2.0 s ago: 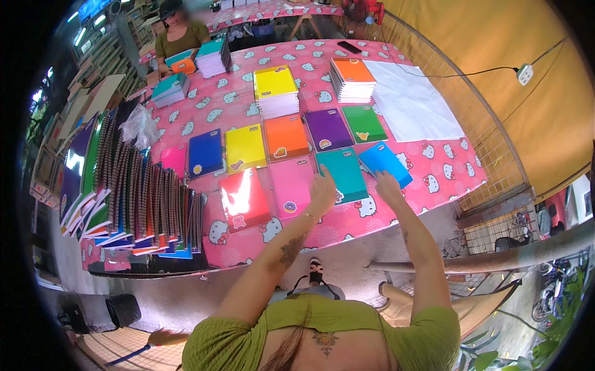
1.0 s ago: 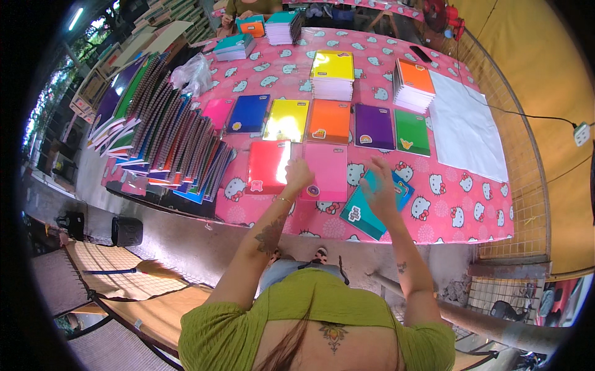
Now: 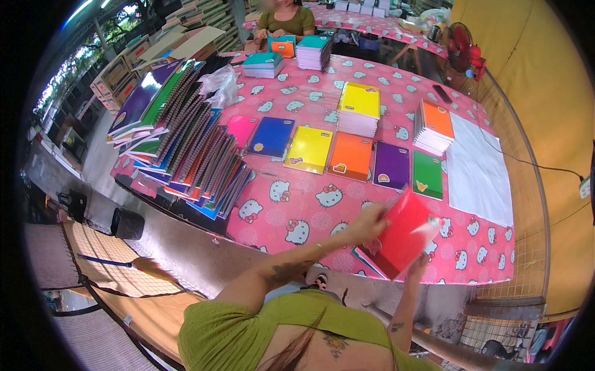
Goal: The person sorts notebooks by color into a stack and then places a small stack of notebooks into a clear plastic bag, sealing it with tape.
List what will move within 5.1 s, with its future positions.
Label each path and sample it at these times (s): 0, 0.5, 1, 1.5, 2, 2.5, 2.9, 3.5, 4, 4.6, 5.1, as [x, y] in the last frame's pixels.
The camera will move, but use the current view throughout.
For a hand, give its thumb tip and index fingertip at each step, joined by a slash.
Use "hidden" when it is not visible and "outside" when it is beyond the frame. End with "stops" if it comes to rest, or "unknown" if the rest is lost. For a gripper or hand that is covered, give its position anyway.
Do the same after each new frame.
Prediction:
red notebook: [400, 234] [391, 246] [361, 217] [361, 217] [361, 217] [361, 217] [361, 217] [361, 217] [361, 217] hidden hidden
yellow notebook: [309, 149] [308, 148] [427, 204] [392, 241] [404, 249] [404, 249] [404, 249] [404, 249] hidden hidden hidden
dark blue notebook: [271, 136] [271, 136] [262, 138] [330, 132] [382, 239] [382, 239] [382, 239] [382, 239] [382, 239] hidden hidden
hot pink notebook: [241, 129] [241, 129] [241, 129] [241, 129] [241, 129] [270, 131] [273, 126] [402, 187] [383, 203] [373, 244] [373, 244]
orange notebook: [351, 156] [351, 156] [351, 156] [351, 156] [351, 156] [351, 156] [363, 149] [446, 267] [382, 250] [391, 267] [391, 267]
purple notebook: [392, 166] [392, 166] [392, 166] [392, 166] [392, 166] [392, 166] [392, 166] [392, 166] [392, 166] [388, 167] [381, 136]
green notebook: [428, 174] [428, 174] [428, 174] [428, 174] [428, 174] [428, 174] [428, 174] [428, 174] [428, 174] [427, 176] [421, 213]
left hand: [384, 223]/[384, 213] [302, 155]/[290, 145] [270, 128]/[258, 123] [323, 141]/[315, 132] [335, 167]/[334, 156] [251, 128]/[239, 131] [265, 122]/[259, 117] [377, 172]/[381, 156] [375, 184]/[375, 171] [378, 166]/[373, 159] [363, 137]/[360, 117]
right hand: [414, 250]/[418, 250] [410, 240]/[423, 233] [433, 228]/[435, 223] [394, 256]/[405, 257] [406, 262]/[409, 261] [346, 166]/[359, 157] [381, 157]/[387, 144] [464, 269]/[473, 260] [414, 255]/[412, 244] [412, 191]/[416, 182] [432, 229]/[436, 219]

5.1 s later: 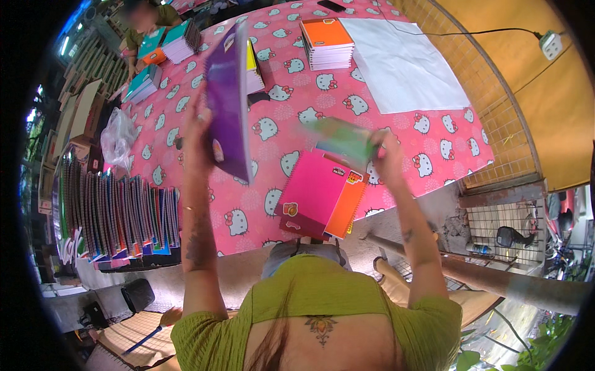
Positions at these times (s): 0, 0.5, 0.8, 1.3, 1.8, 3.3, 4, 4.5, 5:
light blue notebook: [336, 149] [332, 147] [266, 187] [167, 253] [116, 291] [97, 256] [98, 251] [94, 256] [93, 256]
red notebook: hidden hidden hidden [194, 326] [92, 294] hidden hidden hidden hidden
orange notebook: [346, 208] [342, 228] hidden hidden hidden hidden hidden hidden hidden
purple notebook: [228, 100] [318, 186] [288, 207] [169, 300] hidden hidden hidden hidden hidden
green notebook: [344, 141] [346, 207] [326, 221] [195, 302] hidden hidden hidden hidden hidden
clear plastic wrapping sheet: hidden hidden hidden hidden hidden [109, 233] [109, 233] [109, 233] [131, 236]
left hand: [214, 112]/[210, 90] [305, 169]/[302, 164] [269, 203]/[267, 186] [187, 312]/[164, 300] [119, 295]/[106, 290] [86, 259]/[76, 248] unknown
right hand: [369, 150]/[366, 138] [349, 176]/[347, 173] [311, 193]/[309, 185] [177, 265]/[184, 269] [108, 284]/[102, 261] [98, 255]/[94, 237] [98, 255]/[94, 236] [98, 254]/[92, 237] [138, 223]/[137, 202]

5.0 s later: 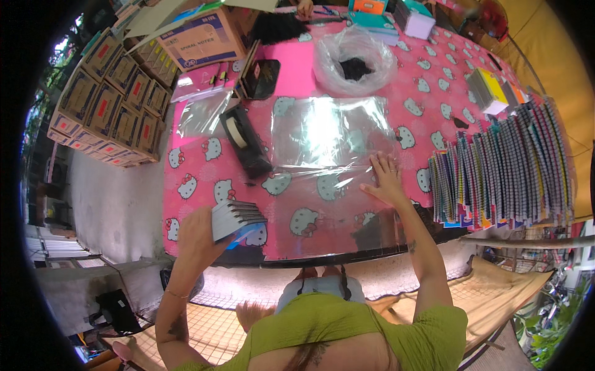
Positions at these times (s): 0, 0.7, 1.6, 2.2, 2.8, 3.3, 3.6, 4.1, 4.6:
light blue notebook: [244, 236] [240, 234] [344, 178] [350, 175] stops
clear plastic wrapping sheet: [333, 204] [337, 217] [348, 218] [338, 215] [341, 217] [342, 187] [342, 184] [346, 189] [351, 175]
left hand: [230, 238]/[212, 210] [215, 246]/[197, 212] [327, 173]/[305, 170] [301, 206]/[299, 198] [306, 216]/[304, 208] [297, 170]/[299, 175] [297, 167]/[297, 172] [303, 171]/[303, 173] [333, 131]/[329, 126]
right hand: [362, 187]/[374, 157] [373, 242]/[390, 209] [373, 186]/[375, 180] [378, 224]/[378, 218] [380, 225]/[385, 214] [394, 177]/[391, 178] [387, 180]/[385, 182] [391, 180]/[389, 180] [330, 220]/[336, 195]

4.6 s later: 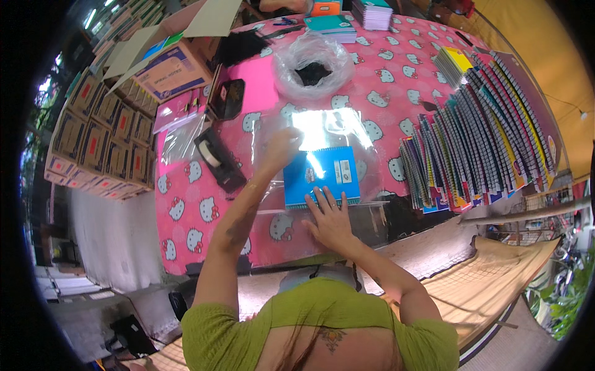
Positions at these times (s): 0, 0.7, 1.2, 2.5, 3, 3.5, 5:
left hand: [297, 138]/[295, 133] [311, 130]/[307, 119] [316, 163]/[317, 154] [323, 187]/[323, 172] [251, 182]/[249, 170] [223, 172]/[223, 172] [313, 203]/[314, 187]
right hand: [306, 222]/[307, 198] [312, 221]/[309, 197] [308, 219]/[307, 193] [363, 164]/[366, 144] [343, 203]/[337, 181] [340, 206]/[336, 184] [340, 135]/[333, 135]

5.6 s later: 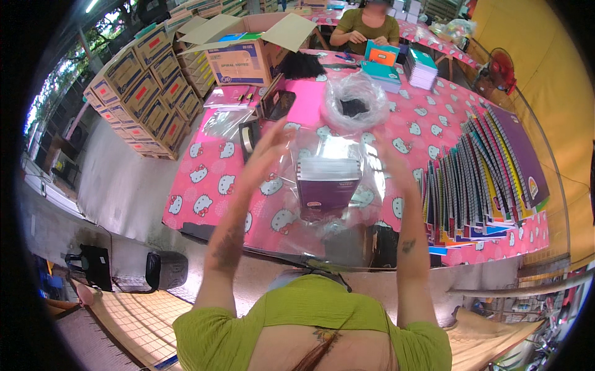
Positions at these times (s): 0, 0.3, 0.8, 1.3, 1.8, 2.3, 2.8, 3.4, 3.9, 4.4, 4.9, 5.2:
clear plastic wrapping sheet: [327, 181] [330, 158] [332, 161] [326, 168] [312, 176] [322, 169] [331, 169] [332, 166] [334, 167] [330, 173] [329, 176] [335, 169]
left hand: [294, 158]/[295, 129] [319, 114]/[314, 106] [295, 107]/[292, 105] [253, 157]/[254, 157] [276, 157]/[279, 150] [303, 149]/[308, 144] [311, 153]/[316, 148] [316, 153]/[320, 147] [327, 159]/[331, 154] [325, 156]/[329, 150] [336, 163]/[344, 144] [334, 164]/[342, 137]
right hand: [370, 160]/[372, 137] [373, 119]/[365, 106] [354, 135]/[356, 127] [340, 130]/[341, 127] [298, 172]/[308, 150] [347, 170]/[350, 146] [356, 164]/[362, 139] [334, 139]/[331, 132] [334, 140]/[327, 117] [342, 204]/[340, 164] [339, 199]/[333, 176] [349, 150]/[346, 139]

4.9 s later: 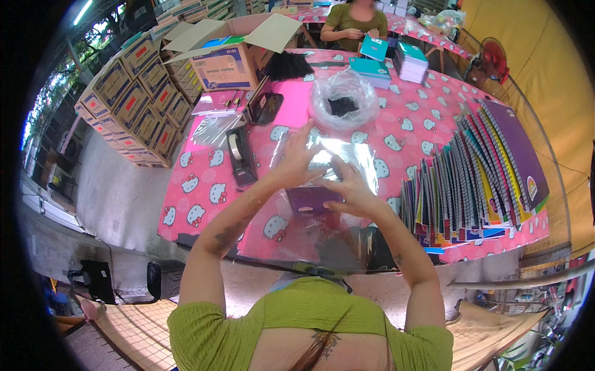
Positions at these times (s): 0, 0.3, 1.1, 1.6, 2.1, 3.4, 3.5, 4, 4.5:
purple notebook: [312, 199] [312, 199] [312, 199] [312, 199] [312, 199] [312, 199] [312, 199] [324, 198] [333, 195]
clear plastic wrapping sheet: [316, 181] [320, 175] [318, 171] [316, 182] [319, 177] [317, 178] [320, 179] [328, 181] [333, 185]
left hand: [322, 167]/[329, 147] [318, 171]/[324, 142] [303, 165]/[304, 139] [307, 191]/[308, 175] [312, 168]/[309, 152] [308, 160]/[304, 154] [319, 159]/[314, 153] [323, 176]/[322, 149] [313, 197]/[295, 169]
right hand: [327, 204]/[320, 181] [334, 153]/[331, 142] [319, 159]/[314, 143] [329, 189]/[324, 175] [329, 171]/[330, 157] [330, 166]/[329, 155] [332, 166]/[331, 154] [339, 164]/[347, 141] [350, 206]/[327, 193]

